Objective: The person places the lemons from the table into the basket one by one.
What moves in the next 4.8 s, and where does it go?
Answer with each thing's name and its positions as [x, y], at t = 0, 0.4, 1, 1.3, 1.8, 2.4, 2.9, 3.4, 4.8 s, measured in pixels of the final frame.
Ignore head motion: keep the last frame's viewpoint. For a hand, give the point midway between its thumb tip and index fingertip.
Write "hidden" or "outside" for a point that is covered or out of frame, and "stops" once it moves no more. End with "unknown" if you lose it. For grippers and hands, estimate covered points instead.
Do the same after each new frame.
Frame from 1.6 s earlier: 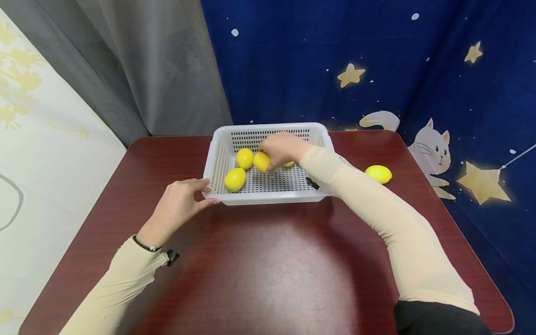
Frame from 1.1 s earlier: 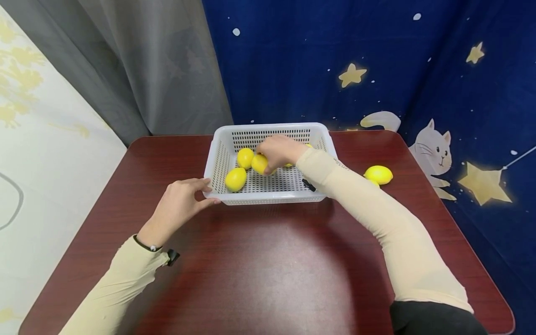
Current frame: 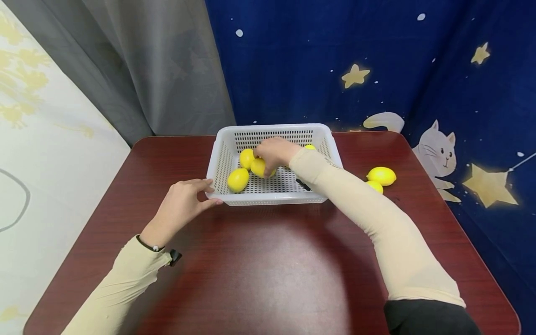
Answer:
right hand: [257, 170] [257, 172] [256, 175] [255, 176] [255, 176] [257, 178] [257, 174] [254, 165] [272, 150]

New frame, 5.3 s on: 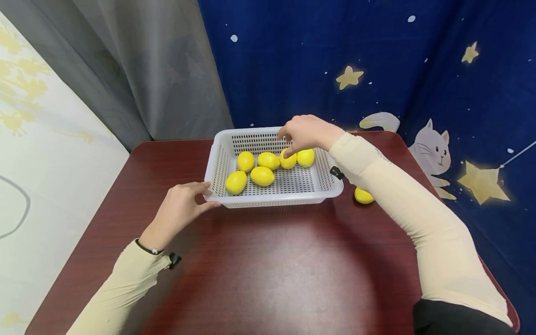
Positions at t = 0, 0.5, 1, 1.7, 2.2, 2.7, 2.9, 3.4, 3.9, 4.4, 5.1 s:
right hand: [276, 149] [284, 144] [294, 145] [309, 147] [323, 152] [331, 159] [335, 162] [341, 169] [346, 173] [354, 178] [359, 187]

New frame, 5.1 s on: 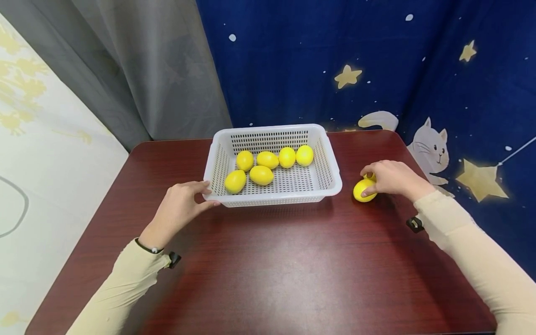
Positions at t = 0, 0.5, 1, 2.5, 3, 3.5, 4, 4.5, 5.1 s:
yellow lemon: [365, 190] [364, 190] [364, 190] [363, 179] [364, 169] [362, 165] [359, 160] [353, 155] [345, 151]
right hand: [358, 185] [358, 191] [356, 192] [357, 180] [357, 170] [355, 166] [351, 162] [346, 157] [339, 154]

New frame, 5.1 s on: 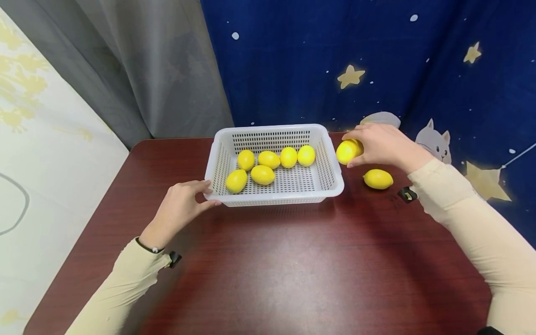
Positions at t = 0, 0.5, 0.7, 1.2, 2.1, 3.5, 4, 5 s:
yellow lemon: [348, 152] [342, 149] [341, 148] [334, 146] [319, 147] [299, 149] [292, 150] [284, 154]
right hand: [342, 154] [334, 152] [333, 151] [326, 149] [312, 151] [291, 153] [286, 154] [277, 157]

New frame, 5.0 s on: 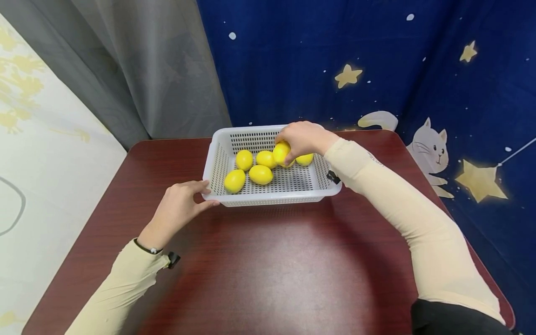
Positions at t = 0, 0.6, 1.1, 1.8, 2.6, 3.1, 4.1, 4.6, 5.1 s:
yellow lemon: [282, 154] [280, 156] [278, 158] [277, 164] [276, 169] stops
right hand: [275, 157] [273, 158] [271, 160] [270, 167] [269, 171] [268, 173] [268, 172] [269, 152] [277, 153]

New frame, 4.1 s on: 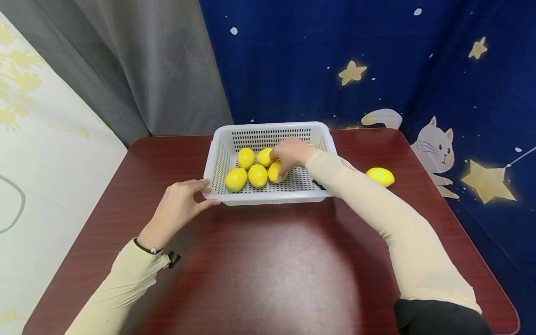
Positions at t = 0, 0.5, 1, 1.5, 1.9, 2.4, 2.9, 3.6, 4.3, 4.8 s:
right hand: [270, 170] [271, 151] [279, 152] [296, 151] [307, 150] [321, 149] [336, 149] [350, 151] [360, 156] [363, 161]

